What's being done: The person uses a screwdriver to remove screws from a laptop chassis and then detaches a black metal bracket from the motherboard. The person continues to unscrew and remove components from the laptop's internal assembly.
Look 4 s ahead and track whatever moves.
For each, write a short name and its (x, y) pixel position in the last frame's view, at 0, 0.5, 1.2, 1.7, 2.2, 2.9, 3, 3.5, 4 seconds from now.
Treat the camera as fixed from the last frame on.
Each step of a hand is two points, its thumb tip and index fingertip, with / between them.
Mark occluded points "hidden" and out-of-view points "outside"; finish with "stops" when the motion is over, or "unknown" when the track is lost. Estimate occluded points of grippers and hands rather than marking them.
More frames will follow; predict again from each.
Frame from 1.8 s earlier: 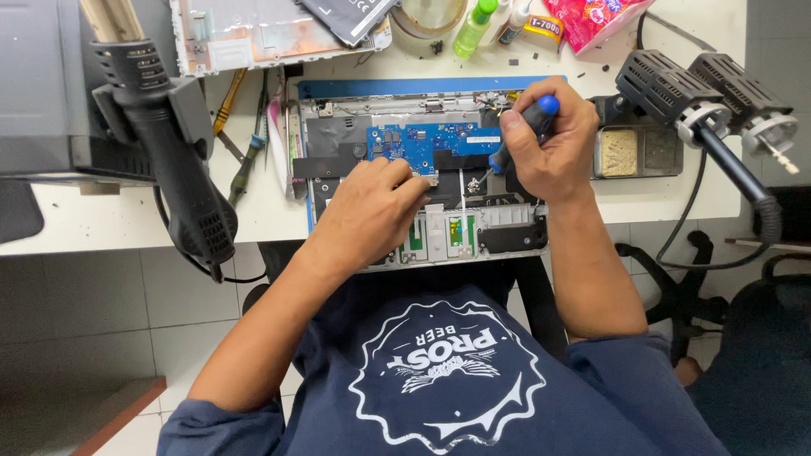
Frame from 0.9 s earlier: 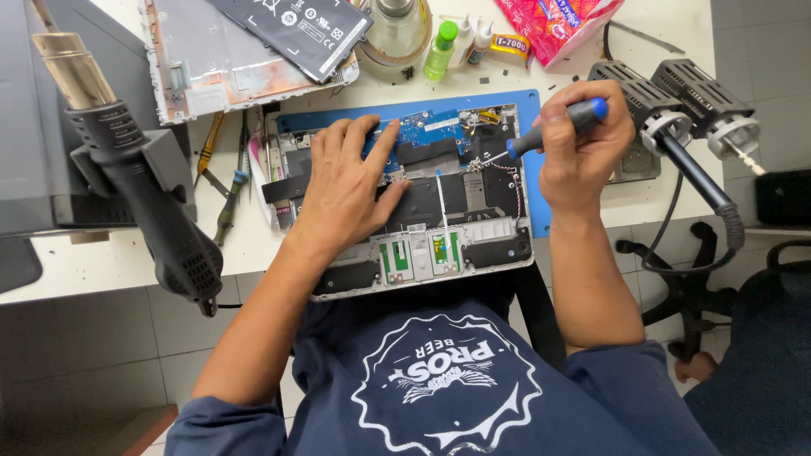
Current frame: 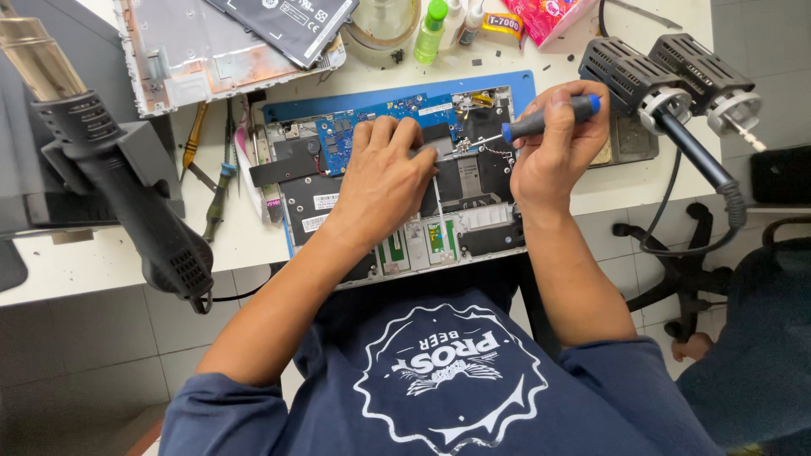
blue and black screwdriver: (537, 122) (537, 130) (499, 174) (479, 153) (455, 164) (460, 158) stops
black tweezers: (228, 130) (228, 130) (228, 130) (228, 130) (228, 130) (228, 130) (228, 130) (225, 155) (222, 182)
left hand: (430, 168)/(415, 165) (423, 217)/(422, 223) (421, 237)/(418, 227) (425, 237)/(419, 224) (414, 226)/(415, 216) (364, 226)/(366, 213) (363, 234)/(363, 219) (350, 237)/(351, 225) (333, 225)/(335, 217)
right hand: (561, 94)/(555, 99) (554, 102)/(554, 108) (489, 151)/(501, 155) (471, 148)/(493, 139) (456, 168)/(451, 162) (254, 155)/(258, 157) (244, 156)/(254, 162) (251, 151)/(262, 169) (233, 152)/(235, 154)

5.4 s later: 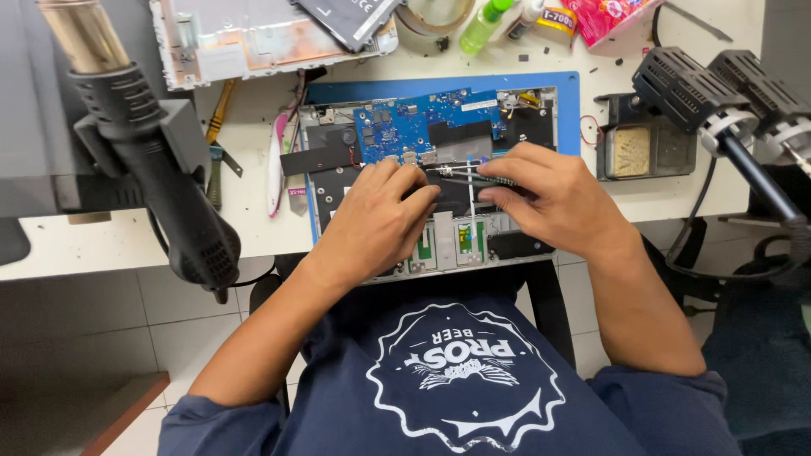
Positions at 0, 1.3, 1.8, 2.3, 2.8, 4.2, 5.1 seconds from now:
black tweezers: (484, 180) (503, 228) (501, 232) (499, 232) (497, 233) (502, 219) (495, 229)
left hand: (429, 205)/(433, 197) (453, 242)/(461, 221) (452, 242)/(460, 221) (452, 245)/(461, 222) (452, 243)/(461, 222) (449, 233)/(437, 235) (444, 217)/(433, 208)
right hand: (482, 184)/(480, 169) (510, 233)/(508, 231) (507, 235)/(508, 233) (506, 234)/(506, 233) (502, 236)/(502, 237) (507, 221)/(505, 212) (504, 232)/(503, 226)

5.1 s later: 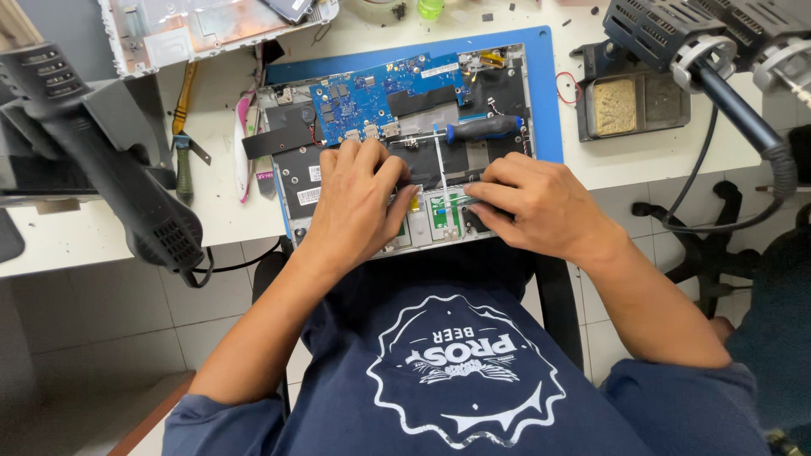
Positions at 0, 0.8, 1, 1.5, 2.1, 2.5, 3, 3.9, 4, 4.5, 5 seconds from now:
black tweezers: (464, 196) (461, 201) (465, 198) (463, 198) (480, 181) (485, 163) (508, 143) (508, 145) (509, 145) (501, 146) (502, 146)
left hand: (411, 189)/(398, 181) (412, 188)/(408, 180) (412, 187)/(406, 180) (411, 188)/(406, 180) (430, 214)/(427, 213) (434, 218)/(431, 215) (439, 178)/(438, 181) (442, 177)/(427, 180) (441, 190)/(425, 191) (442, 212)/(431, 218) (443, 215)/(429, 206)
right hand: (475, 200)/(473, 194) (467, 202)/(470, 195) (472, 199)/(477, 192) (468, 203)/(473, 196) (479, 187)/(480, 177) (478, 167)/(474, 157) (497, 150)/(498, 126) stops

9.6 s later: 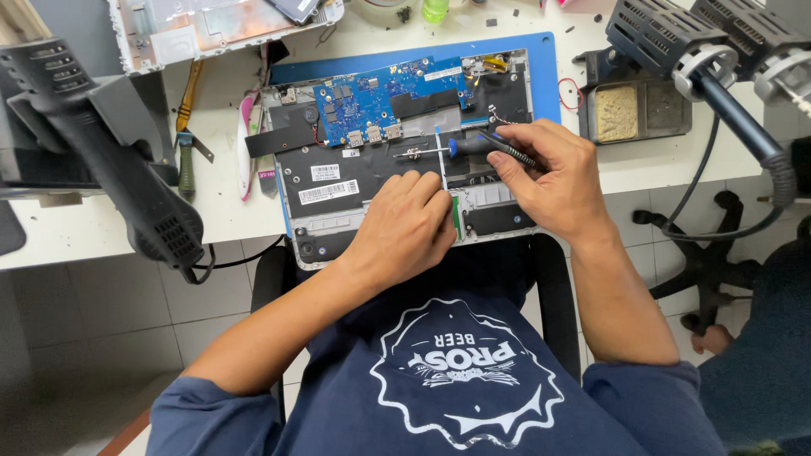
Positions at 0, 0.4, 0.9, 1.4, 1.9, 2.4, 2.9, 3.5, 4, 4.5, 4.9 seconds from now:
black tweezers: (507, 148) (502, 147) (496, 148) (560, 122) (541, 92) (560, 96) (530, 115) (497, 174) (498, 171) (495, 170) (504, 166)
left hand: (447, 213)/(437, 215) (446, 207)/(438, 207) (453, 147)/(452, 150) (491, 135)/(492, 128) (480, 131)/(485, 119) (457, 141)/(460, 129) (478, 176)/(478, 169) (429, 198)/(429, 193) (441, 210)/(428, 217) (441, 206)/(432, 211) (436, 193)/(428, 197)
right hand: (496, 149)/(499, 133) (489, 148)/(492, 131) (476, 138)/(472, 136) (541, 108)/(535, 111) (555, 107)/(551, 98) (561, 98)/(556, 91) (540, 130)/(533, 113) (497, 176)/(489, 167) (491, 174)/(483, 164) (484, 170)/(478, 159) (493, 165)/(487, 154)

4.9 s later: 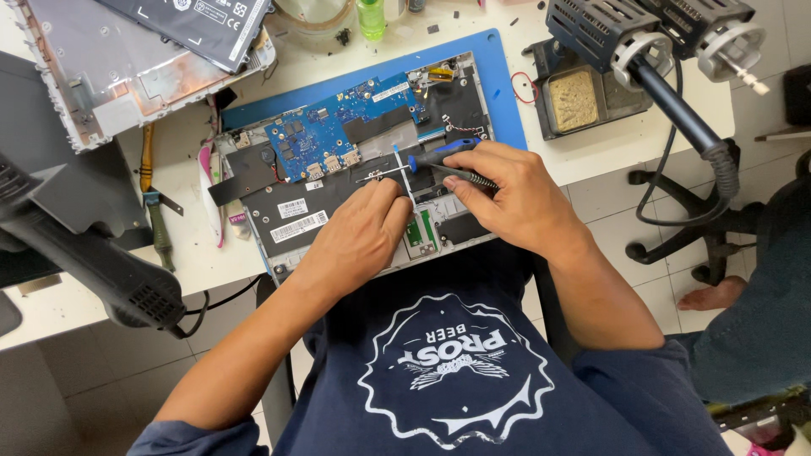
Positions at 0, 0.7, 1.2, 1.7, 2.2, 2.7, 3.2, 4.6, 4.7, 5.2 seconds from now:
blue and black screwdriver: (433, 157) (433, 157) (433, 157) (433, 157) (433, 157) (433, 157) (433, 157) (574, 183) (576, 182) (559, 195)
black tweezers: (464, 175) (468, 169) (476, 167) (504, 158) (503, 143) (494, 85) (515, 95) (520, 126) stops
left hand: (402, 211)/(397, 215) (401, 194)/(396, 195) (403, 206)/(404, 205) (407, 220)/(411, 215) (405, 218)/(406, 207) (383, 178)/(380, 172) (380, 173)/(374, 178) (483, 216)/(491, 181) stops
right hand: (453, 176)/(445, 166) (452, 170)/(446, 162) (461, 167)/(453, 157) (486, 156)/(479, 147) (500, 152)/(489, 126) (490, 112)/(491, 84) (508, 122)/(519, 94) (554, 188)/(610, 139) (556, 186)/(609, 141) (536, 194)/(575, 159)

